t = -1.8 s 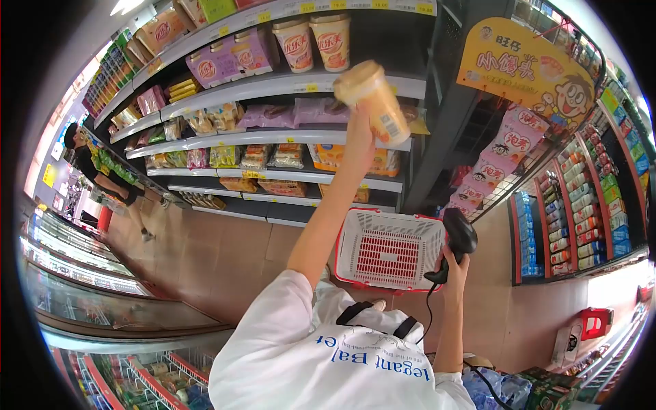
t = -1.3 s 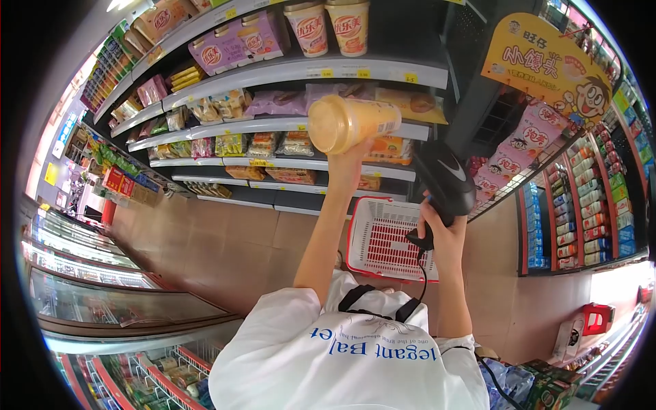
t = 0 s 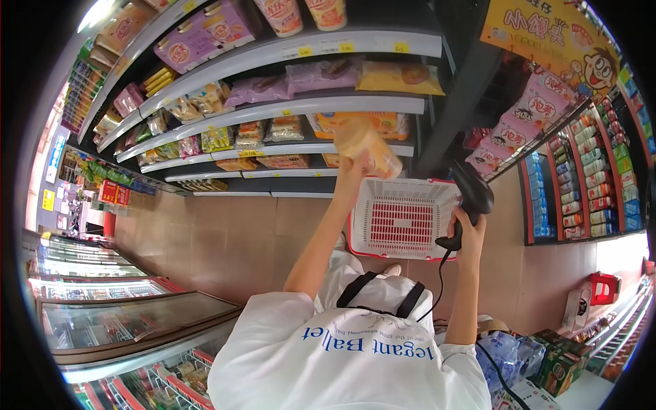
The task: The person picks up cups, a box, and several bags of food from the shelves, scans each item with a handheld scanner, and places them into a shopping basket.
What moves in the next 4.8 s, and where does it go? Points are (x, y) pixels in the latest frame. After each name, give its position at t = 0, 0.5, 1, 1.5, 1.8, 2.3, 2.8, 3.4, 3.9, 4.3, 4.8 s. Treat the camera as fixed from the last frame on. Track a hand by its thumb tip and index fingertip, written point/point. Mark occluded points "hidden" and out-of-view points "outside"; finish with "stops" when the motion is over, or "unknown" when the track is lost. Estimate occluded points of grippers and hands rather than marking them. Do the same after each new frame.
black handheld barcode scanner: (473, 193) (459, 220) (454, 235) (451, 233) (452, 201) (440, 164) (458, 159) (427, 157) (427, 165) (438, 171) (464, 218)
yellow milk tea cup: (367, 149) (378, 198) (374, 196) stops
yellow milk tea cup: (327, 11) (327, 11) (327, 11) (327, 11) (327, 11) outside outside (314, 99) (314, 109) (330, 115) (389, 205)
left hand: (363, 154)/(363, 146) (390, 205)/(374, 196) (383, 200)/(366, 193) (381, 215)/(380, 216) (379, 185)/(381, 180) (335, 3)/outside (340, 13)/(311, 1) (332, 122)/(301, 95) (332, 133)/(304, 104) (345, 138)/(329, 112) (396, 217)/(386, 203)
right hand: (457, 208)/(459, 200) (448, 231)/(448, 227) (445, 245)/(447, 243) (441, 244)/(443, 241) (439, 215)/(442, 208) (426, 182)/(429, 174) (436, 179)/(445, 165) (407, 184)/(417, 167) (407, 194)/(412, 178) (420, 195)/(426, 184) (451, 231)/(453, 226)

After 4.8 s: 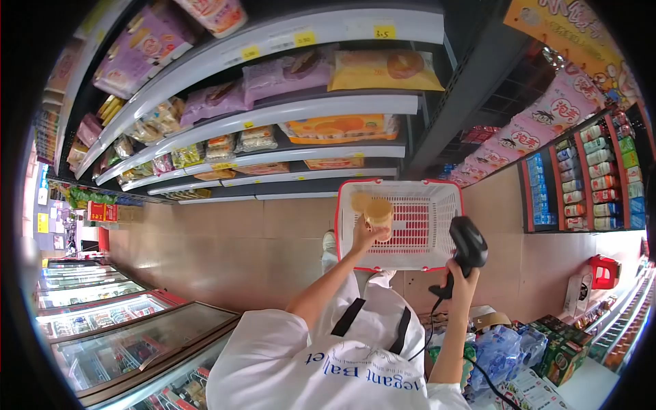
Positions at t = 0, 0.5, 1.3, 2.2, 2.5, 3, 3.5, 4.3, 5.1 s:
black handheld barcode scanner: (467, 245) (454, 262) (446, 254) (401, 187) (406, 180) (395, 228) (400, 229) (464, 240) (468, 247)
yellow milk tea cup: (379, 216) (385, 208) (382, 201) stops
pink milk tea cup: (216, 14) hidden hidden outside (191, 5) (288, 143) (274, 178) (337, 183) (405, 210)
left hand: (389, 230)/(376, 213) (393, 211)/(377, 202) (390, 228)/(390, 226) outside (191, 10)/(168, 7) (297, 170)/(277, 138) (298, 209)/(268, 162) (357, 200)/(342, 177) (413, 217)/(397, 208)
right hand: (452, 260)/(455, 253) (442, 274)/(446, 269) (434, 268)/(438, 263) (380, 231)/(385, 191) (378, 222)/(386, 185) (372, 261)/(377, 245) (385, 261)/(385, 253) (444, 261)/(446, 260) (458, 259)/(460, 259)

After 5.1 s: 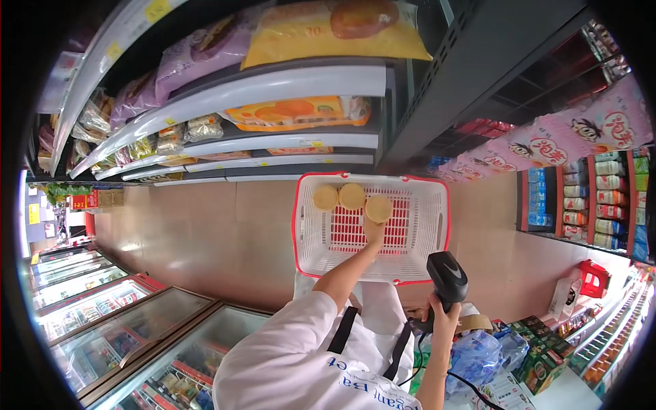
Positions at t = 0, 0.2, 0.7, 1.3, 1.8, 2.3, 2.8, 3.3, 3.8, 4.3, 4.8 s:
black handheld barcode scanner: (447, 279) (446, 276) (443, 280) (308, 260) (195, 249) (187, 258) (195, 267) (186, 310) (226, 340) (329, 342) (458, 305)
purple milk tea multipack box: hidden hidden hidden hidden hidden hidden hidden (99, 203) (120, 222) (146, 232) (353, 247)
left hand: (389, 217)/(370, 204) (386, 210)/(367, 199) (380, 224)/(382, 223) unknown
right hand: (432, 294)/(434, 292) (431, 292)/(434, 286) (426, 296)/(429, 294) (281, 284)/(296, 263) (193, 276)/(200, 257) (184, 280)/(193, 256) (193, 292)/(200, 271) (197, 337)/(194, 319) (244, 364)/(230, 346) (326, 363)/(334, 359) (439, 323)/(440, 324)

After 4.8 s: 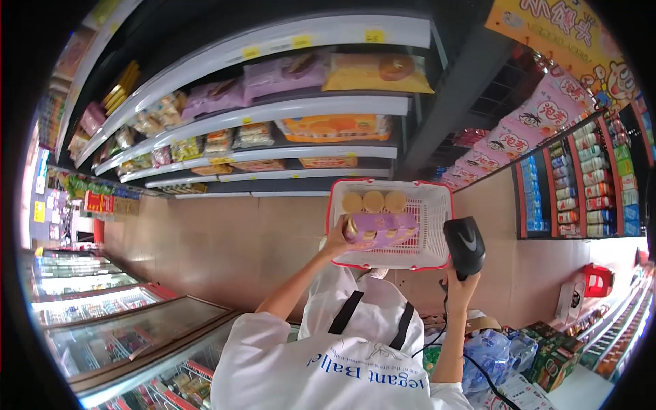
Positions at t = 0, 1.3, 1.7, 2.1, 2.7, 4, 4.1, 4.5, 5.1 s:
black handheld barcode scanner: (464, 247) (447, 245) (444, 241) (438, 221) (429, 228) (402, 257) (403, 259) (418, 269) (484, 265)
yellow bread bag: (377, 74) (377, 74) (377, 74) (377, 74) (389, 70) (325, 200) (330, 201) (345, 217) (378, 244)
left hand: (366, 247)/(353, 215) (358, 231)/(364, 214) (359, 224)/(364, 212) (353, 185)/(359, 176) (392, 93)/(390, 44) (321, 184)/(338, 170) (327, 187)/(340, 172) (346, 198)/(361, 189) (370, 238)/(384, 234)
right hand: (453, 263)/(454, 264) (437, 259)/(438, 260) (432, 254)/(434, 257) (424, 237)/(424, 240) (412, 242)/(411, 250) (416, 289)/(421, 268) (418, 292)/(421, 270) (430, 300)/(433, 275) (472, 283)/(474, 283)

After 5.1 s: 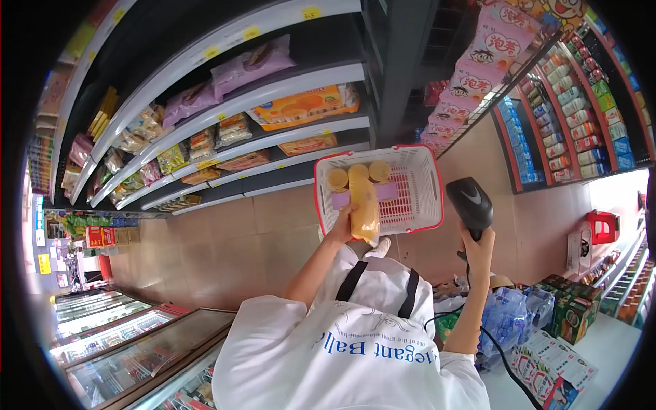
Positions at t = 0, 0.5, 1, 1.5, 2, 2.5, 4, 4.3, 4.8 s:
black handheld barcode scanner: (470, 205) (453, 228) (427, 204) (371, 162) (370, 160) (331, 194) (444, 197) (443, 218) (441, 227)
yellow bread bag: (364, 208) (370, 192) (360, 175) stops
purple bread bag: (252, 65) (252, 65) (252, 65) (254, 66) (270, 66) (285, 154) (337, 191) (362, 199) (360, 193)
left hand: (355, 204)/(370, 199) (359, 196)/(360, 177) (346, 181)/(345, 158) (255, 75)/(242, 48) (254, 86)/(245, 58) (270, 148)/(279, 142) (340, 202)/(327, 180) (359, 207)/(368, 189) (366, 210)/(364, 180)
right hand: (462, 225)/(464, 225) (447, 246)/(451, 243) (425, 226)/(431, 220) (371, 190)/(375, 191) (359, 189)/(365, 179) (345, 223)/(347, 194) (448, 221)/(452, 205) (444, 238)/(448, 225) (441, 248)/(445, 238)

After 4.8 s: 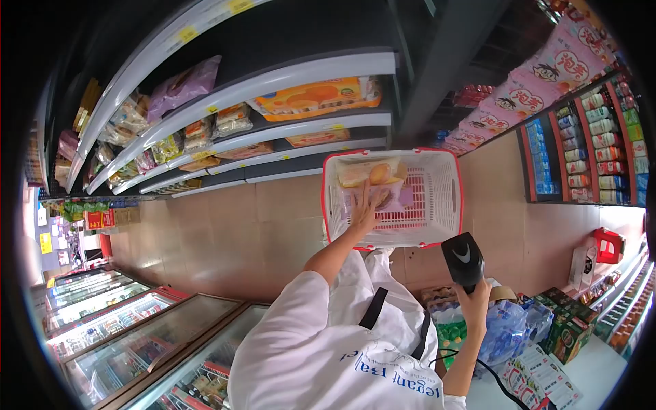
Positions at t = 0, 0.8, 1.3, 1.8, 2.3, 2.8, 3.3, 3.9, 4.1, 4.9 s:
black handheld barcode scanner: (463, 260) (399, 187) (361, 190) (306, 239) (341, 266) (380, 271) (481, 254) (470, 270) (465, 263) (336, 187)
purple bread bag: (183, 88) (190, 87) (208, 66) (249, 129) (296, 166) (305, 173) (358, 186) (370, 185) (369, 186) (362, 180)
left hand: (378, 218)/(379, 186) (158, 105)/(150, 90) (184, 87)/(185, 56) (197, 138)/(226, 112) (271, 171)/(288, 149) (289, 180)/(301, 162) (363, 197)/(367, 172) (385, 203)/(378, 175) (380, 213)/(376, 188) (214, 198)/(216, 194)
right hand: (460, 284)/(466, 273) (392, 218)/(400, 218) (349, 227)/(359, 213) (317, 274)/(319, 235) (363, 300)/(366, 265) (401, 303)/(401, 274) (467, 281)/(474, 273) (457, 293)/(466, 286) (455, 285)/(462, 278) (334, 223)/(339, 206)

